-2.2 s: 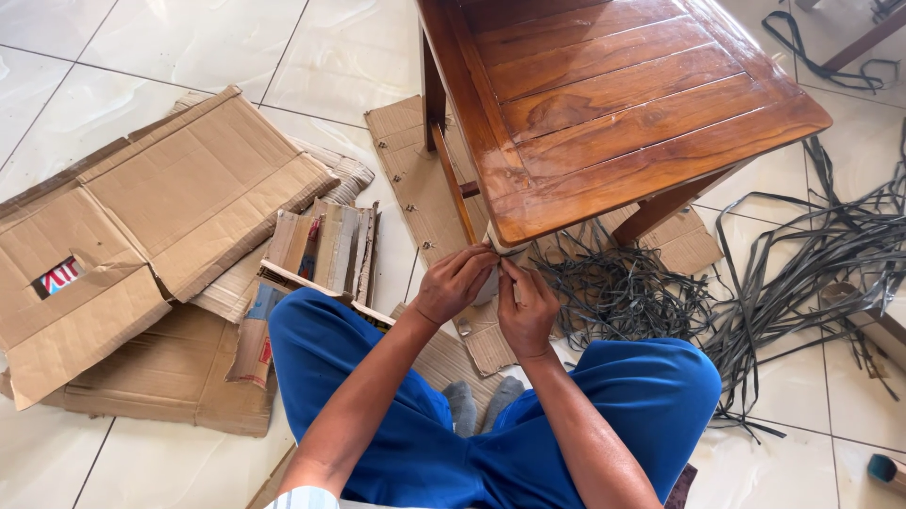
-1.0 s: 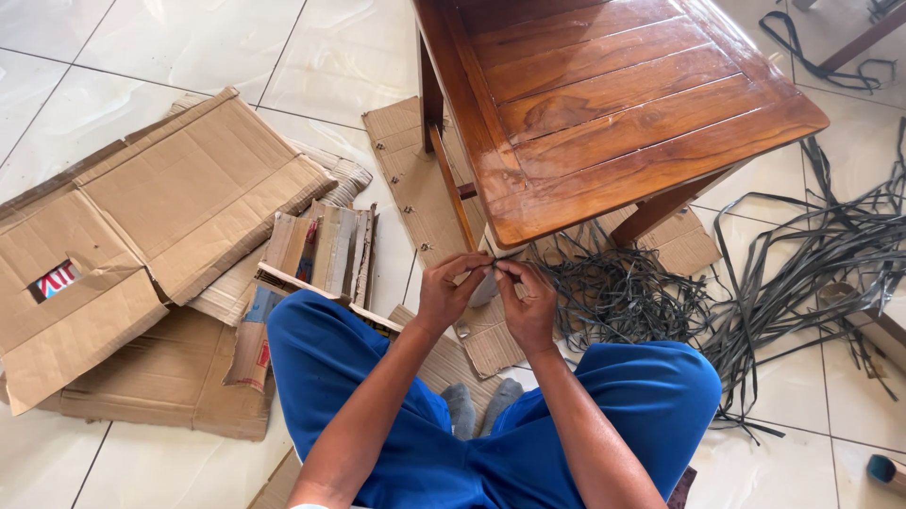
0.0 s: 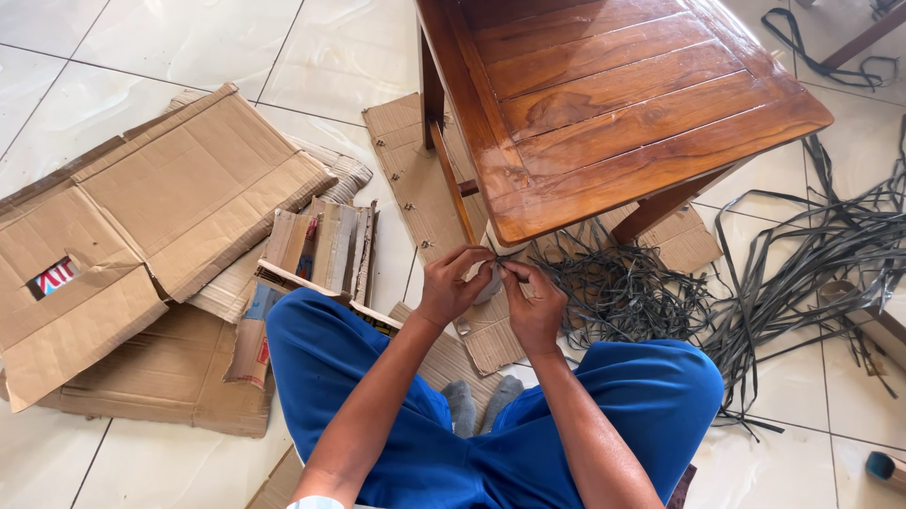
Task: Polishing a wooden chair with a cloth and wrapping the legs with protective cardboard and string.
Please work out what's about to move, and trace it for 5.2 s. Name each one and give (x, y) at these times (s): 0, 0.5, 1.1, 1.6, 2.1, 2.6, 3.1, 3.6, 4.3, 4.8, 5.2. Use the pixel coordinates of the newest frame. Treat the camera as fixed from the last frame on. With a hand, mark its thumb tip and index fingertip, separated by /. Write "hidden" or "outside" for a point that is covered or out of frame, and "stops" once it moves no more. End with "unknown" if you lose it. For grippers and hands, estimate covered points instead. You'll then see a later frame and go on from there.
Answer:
black plastic string: hidden hidden hidden hidden hidden hidden hidden (567, 288) (502, 315) (496, 313) (487, 304)
left hand: (491, 259)/(496, 260) (488, 258)/(494, 256) (504, 269)/(501, 268) (503, 266)/(501, 265) (501, 265)/(496, 265) (484, 293)/(479, 292) (480, 340)/(476, 338) (475, 341)/(474, 340) (503, 316)/(502, 315) (469, 289)/(468, 294) (485, 300)/(481, 302)
right hand: (502, 268)/(504, 262) (503, 277)/(506, 275) (499, 283)/(506, 276) (496, 283)/(509, 277) (491, 289)/(502, 280) (516, 301)/(519, 294) (560, 303)/(565, 295) (569, 291)/(568, 283) (503, 324)/(502, 318) (520, 329)/(517, 326) (494, 312)/(493, 309)

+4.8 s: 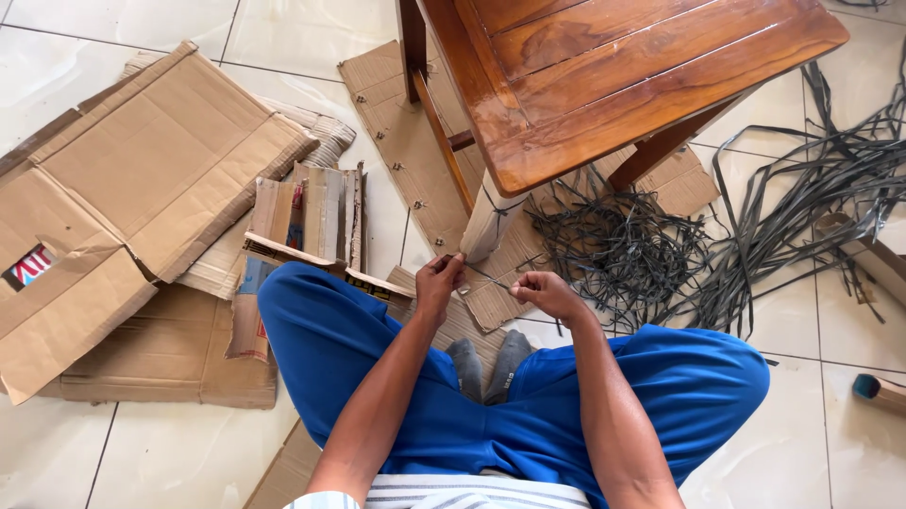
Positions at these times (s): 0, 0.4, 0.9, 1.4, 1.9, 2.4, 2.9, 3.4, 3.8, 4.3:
black plastic string: (490, 279) (480, 270) (512, 203) (497, 202) (466, 206) (476, 229) (486, 236) stops
left hand: (461, 256)/(461, 261) (479, 266)/(475, 269) (435, 223)/(434, 220) (468, 196)/(483, 185) (453, 216)/(453, 213) (473, 241)/(473, 237) (484, 253)/(483, 247) (491, 265)/(488, 261) (478, 257)/(477, 244) (474, 251)/(474, 246)
right hand: (515, 293)/(513, 291) (488, 278)/(487, 275) (576, 202)/(582, 206) (512, 198)/(507, 194) (532, 203)/(524, 209) (512, 236)/(508, 231) (497, 243)/(500, 238) (487, 238)/(490, 239) stops

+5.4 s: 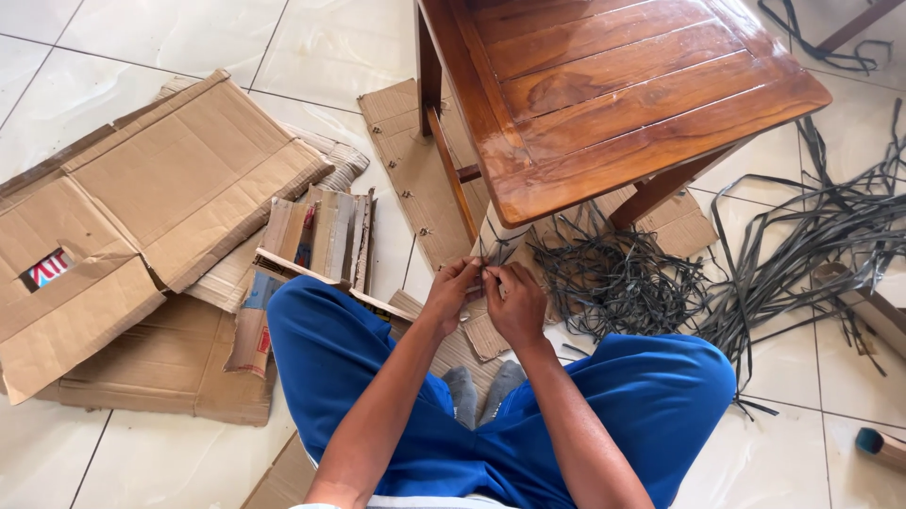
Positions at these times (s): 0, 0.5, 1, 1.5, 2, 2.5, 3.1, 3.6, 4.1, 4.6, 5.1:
left hand: (479, 259)/(487, 260) (476, 262)/(480, 264) (481, 282)/(481, 270) (470, 274)/(469, 274) (463, 252)/(460, 256) (462, 237)/(462, 242) (461, 241)/(462, 244) (461, 247)/(461, 251) (462, 236)/(463, 240) (465, 248)/(466, 252) (482, 280)/(480, 281)
right hand: (485, 272)/(487, 272) (489, 272)/(489, 279) (486, 275)/(486, 278) (488, 273)/(488, 268) (491, 262)/(488, 258) (499, 265)/(495, 259) (502, 268)/(494, 258) (500, 272)/(492, 260) (510, 264)/(499, 257) (504, 273)/(500, 267) (498, 274)/(489, 265)

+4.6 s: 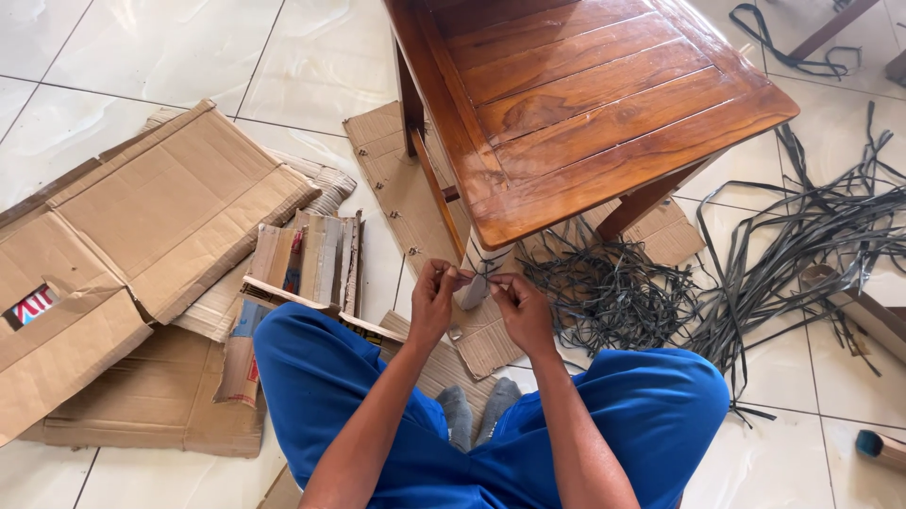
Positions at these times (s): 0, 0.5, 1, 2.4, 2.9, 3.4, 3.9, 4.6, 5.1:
left hand: (453, 266)/(455, 270) (470, 297)/(468, 299) (475, 301)/(470, 304) (477, 275)/(477, 275) (471, 274)/(472, 278) (471, 279)/(470, 281) (468, 282)/(467, 271) (474, 266)/(471, 265) (475, 272)/(472, 263)
right hand: (494, 289)/(489, 283) (488, 291)/(478, 282) (480, 289)/(471, 279) (477, 288)/(475, 284) (483, 281)/(488, 279) (477, 285)/(476, 279) (475, 290)/(470, 281) (486, 290)/(488, 287) (473, 302)/(476, 303)

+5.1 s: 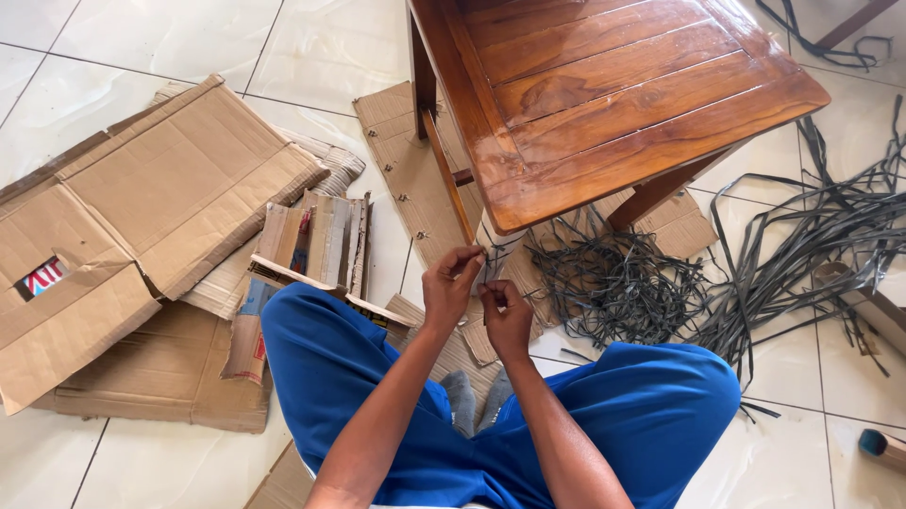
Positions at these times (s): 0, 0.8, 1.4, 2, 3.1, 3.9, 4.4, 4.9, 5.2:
black plastic string: hidden (533, 295) (533, 295) (533, 295) (513, 282) (475, 296) (504, 280) (501, 246) (502, 246)
left hand: (484, 260)/(481, 251) (488, 268)/(484, 267) (487, 264)/(478, 263) (469, 314)/(465, 309) (474, 320)/(473, 316) (433, 279)/(439, 281) (432, 278)/(434, 279) (464, 250)/(471, 223) (468, 244)/(480, 227)
right hand: (481, 290)/(483, 291) (482, 293)/(482, 296) (480, 295)/(481, 297) (493, 310)/(497, 304) (506, 302)/(502, 294) (501, 308)/(502, 312) (567, 290)/(566, 295) (510, 246)/(503, 248) (499, 246)/(496, 254)

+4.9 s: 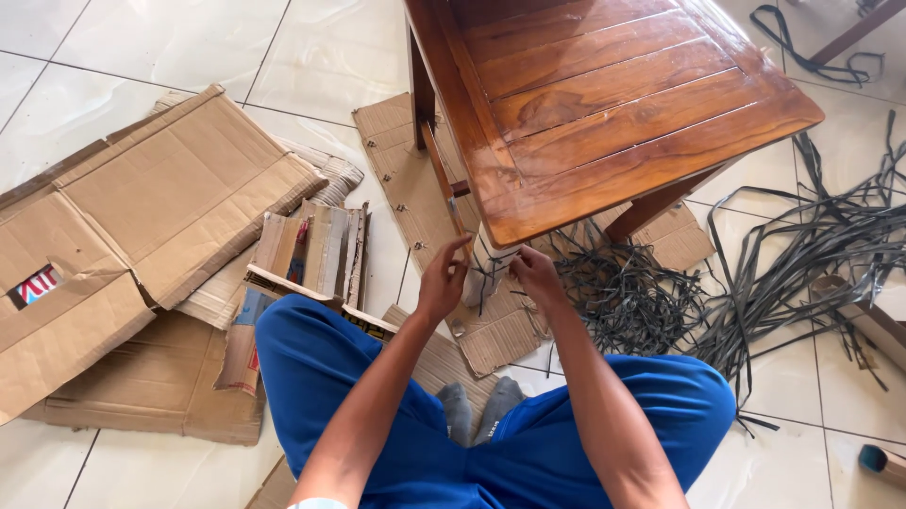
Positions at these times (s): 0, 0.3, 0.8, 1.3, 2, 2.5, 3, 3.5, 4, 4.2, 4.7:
black plastic string: (500, 257) (500, 259) (464, 269) (466, 274) (486, 294) (484, 297) (483, 295) (484, 303) stops
left hand: (464, 260)/(470, 234) (467, 255)/(479, 238) (453, 279)/(454, 276) (455, 290)/(456, 292) (483, 292)/(480, 295) (482, 296)/(480, 294) (479, 296)/(477, 299) (485, 299)/(482, 303) (485, 304)/(483, 305) stops
right hand: (509, 257)/(502, 258) (498, 257)/(495, 265) (509, 271)/(505, 275) (517, 286)/(513, 289) (505, 295)/(503, 298) (491, 305)/(490, 302) (499, 301)/(499, 296) (488, 306)/(487, 306) (479, 319)/(479, 322) (476, 321)/(474, 326) (487, 307)/(485, 303)

